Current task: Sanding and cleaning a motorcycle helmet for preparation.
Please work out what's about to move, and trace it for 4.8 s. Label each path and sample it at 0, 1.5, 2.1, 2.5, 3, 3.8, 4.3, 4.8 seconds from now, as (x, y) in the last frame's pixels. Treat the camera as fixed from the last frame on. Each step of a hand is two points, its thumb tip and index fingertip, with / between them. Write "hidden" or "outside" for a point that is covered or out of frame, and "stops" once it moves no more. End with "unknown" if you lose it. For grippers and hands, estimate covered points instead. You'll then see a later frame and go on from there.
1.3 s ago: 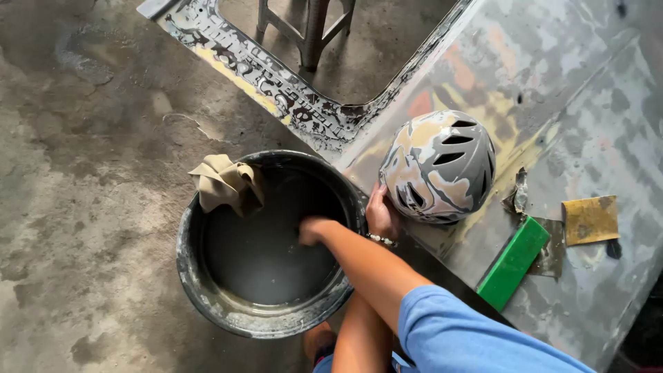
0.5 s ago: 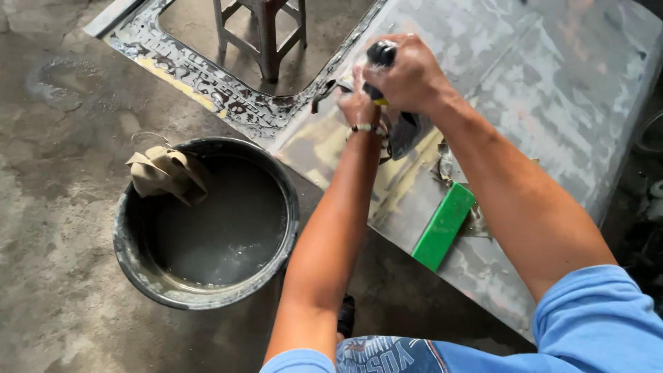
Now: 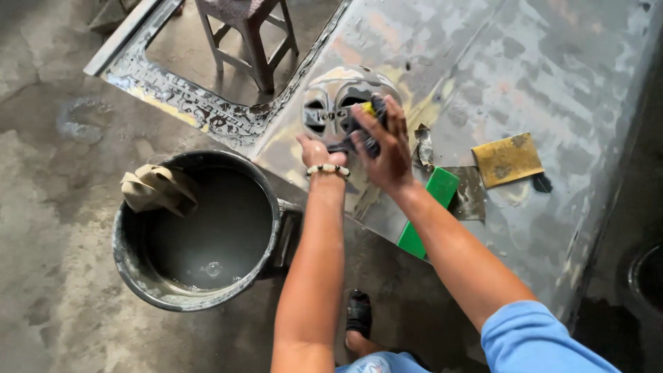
grey patchy vented helmet: (350, 108) (328, 138) (319, 139) (361, 150) (361, 150) (266, 109) (182, 83) (197, 84)
black and yellow rag: (369, 122) (374, 136) (448, 196) (501, 221) (490, 234) (473, 238) (470, 229) (413, 201)
left hand: (296, 135)/(318, 124) (293, 164)/(312, 156) (273, 178)/(288, 185) (450, 221)/(412, 196) (402, 190)/(376, 179) (296, 134)/(229, 128) (206, 106)/(157, 90) (351, 163)/(333, 138)
right hand: (350, 139)/(349, 114) (365, 129)/(369, 113) (445, 187)/(442, 179) (501, 212)/(498, 204) (487, 227)/(488, 217) (466, 228)/(474, 217) (464, 225)/(470, 218) (414, 195)/(419, 187)

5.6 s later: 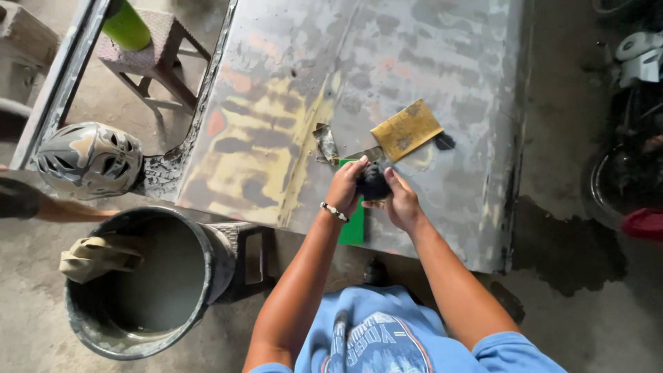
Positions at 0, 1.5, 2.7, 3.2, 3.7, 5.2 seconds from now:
grey patchy vented helmet: (89, 161) (89, 161) (89, 161) (78, 163) (123, 152) (208, 137)
black and yellow rag: (373, 181) (373, 193) (174, 155) (212, 179) (259, 150) (309, 114)
small crumpled grey sandpaper piece: (325, 143) (325, 143) (325, 143) (325, 143) (325, 143) (339, 137)
left hand: (361, 159)/(367, 164) (370, 179)/(375, 181) (201, 173)/(226, 172) (116, 166)/(76, 165) (171, 170)/(141, 160) (228, 187)/(212, 167)
right hand: (391, 168)/(372, 168) (365, 184)/(360, 180) (184, 129)/(184, 138) (216, 186)/(223, 170) (259, 147)/(266, 140) (339, 145)/(340, 129)

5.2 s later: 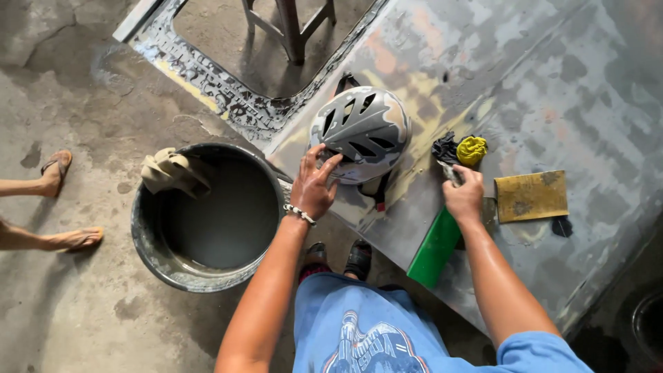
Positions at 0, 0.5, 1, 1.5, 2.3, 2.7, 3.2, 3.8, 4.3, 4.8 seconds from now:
grey patchy vented helmet: (360, 134) (351, 132) (328, 126) stops
small crumpled grey sandpaper piece: (451, 174) (441, 177) (282, 194) (233, 197) (219, 187) (229, 191) (229, 195) (217, 187) (235, 190) (296, 193)
left hand: (338, 183)/(337, 157) (330, 158)/(322, 124) (260, 180)/(265, 175) (235, 199)/(241, 197) (222, 192)/(223, 181) (220, 197)/(220, 183) (221, 190)/(226, 188) (220, 199)/(214, 176) (225, 192)/(230, 187) (286, 186)/(290, 188)
right hand: (446, 181)/(456, 166) (446, 182)/(448, 177) (293, 188)/(291, 191) (229, 211)/(235, 192) (223, 211)/(220, 187) (243, 193)/(237, 190) (235, 184)/(234, 188) (230, 199)/(228, 174) (238, 189)/(237, 186) (291, 191)/(288, 187)

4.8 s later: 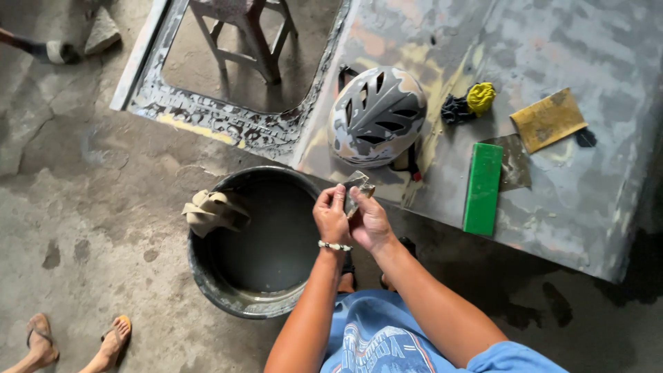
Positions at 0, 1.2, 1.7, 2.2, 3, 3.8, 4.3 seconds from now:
grey patchy vented helmet: (378, 116) (432, 126) (445, 127) (436, 142) stops
small crumpled grey sandpaper piece: (356, 191) (452, 144) (448, 168) (450, 155) (448, 148) stops
left hand: (343, 188)/(346, 190) (446, 137)/(451, 106) (452, 130)/(463, 103) (443, 138)/(453, 112) (443, 135)/(451, 110) (437, 132)/(443, 104) (437, 135)/(445, 113)
right hand: (355, 189)/(350, 187) (448, 158)/(457, 137) (440, 179)/(449, 161) (445, 168)/(456, 147) (444, 159)/(456, 138) (439, 159)/(448, 139) (438, 166)/(451, 142)

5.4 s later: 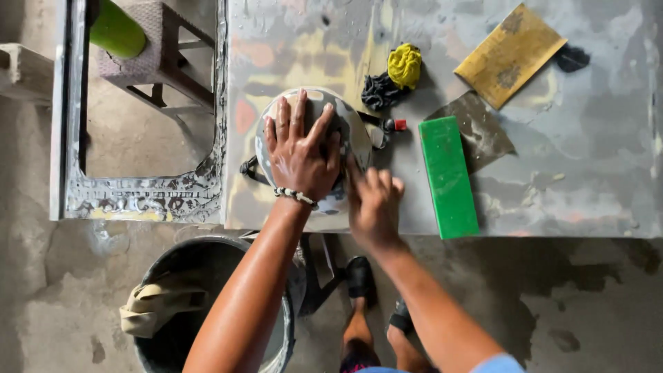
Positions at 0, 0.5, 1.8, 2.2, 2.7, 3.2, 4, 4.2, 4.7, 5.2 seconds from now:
grey patchy vented helmet: (313, 148) (311, 144) (306, 143) (305, 148) (305, 145) (308, 142) (305, 145) (301, 152) stops
small crumpled grey sandpaper piece: (350, 164) (352, 175) (355, 183) (356, 159) (355, 178) (350, 183) (352, 144) (350, 123) (346, 122) (338, 137)
left hand: (336, 138)/(331, 106) (333, 135)/(331, 103) (329, 133)/(326, 102) (330, 136)/(328, 107) (329, 135)/(328, 102) (331, 132)/(329, 99) (329, 137)/(326, 103) (327, 146)/(324, 110) stops
right hand: (350, 185)/(351, 155) (352, 193)/(351, 164) (348, 199)/(355, 168) (355, 175)/(358, 146) (351, 195)/(354, 167) (349, 205)/(350, 175) (350, 164)/(354, 132) (346, 131)/(348, 131) (342, 129)/(350, 138) (337, 156)/(338, 130)

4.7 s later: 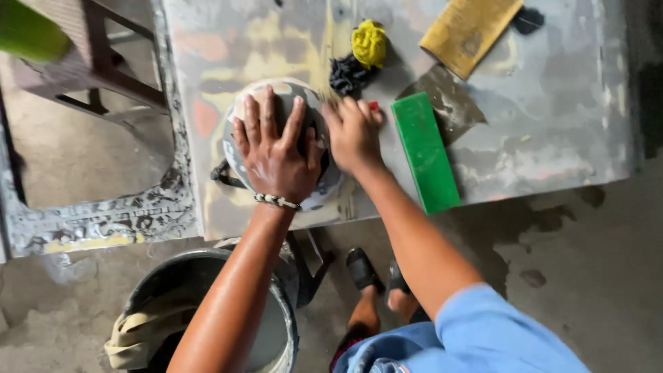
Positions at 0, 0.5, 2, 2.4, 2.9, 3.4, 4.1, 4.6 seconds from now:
grey patchy vented helmet: (282, 142) (285, 141) (285, 139) (281, 136) (286, 136) (300, 118) stops
small crumpled grey sandpaper piece: (328, 105) (322, 121) hidden hidden (378, 131) (395, 154) (379, 162) (377, 157)
left hand: (310, 131)/(301, 96) (312, 130)/(302, 93) (312, 129)/(314, 96) (308, 127)/(311, 93) (295, 121)/(286, 85) (256, 191)/(235, 170) (310, 205)/(268, 186) (315, 196)/(281, 174)
right hand: (324, 112)/(333, 121) (324, 142)/(321, 114) (338, 128)/(339, 105) (339, 150)/(347, 119) (386, 135)/(369, 130) (391, 159)/(379, 156) (371, 167)/(367, 162) (372, 163)/(367, 154)

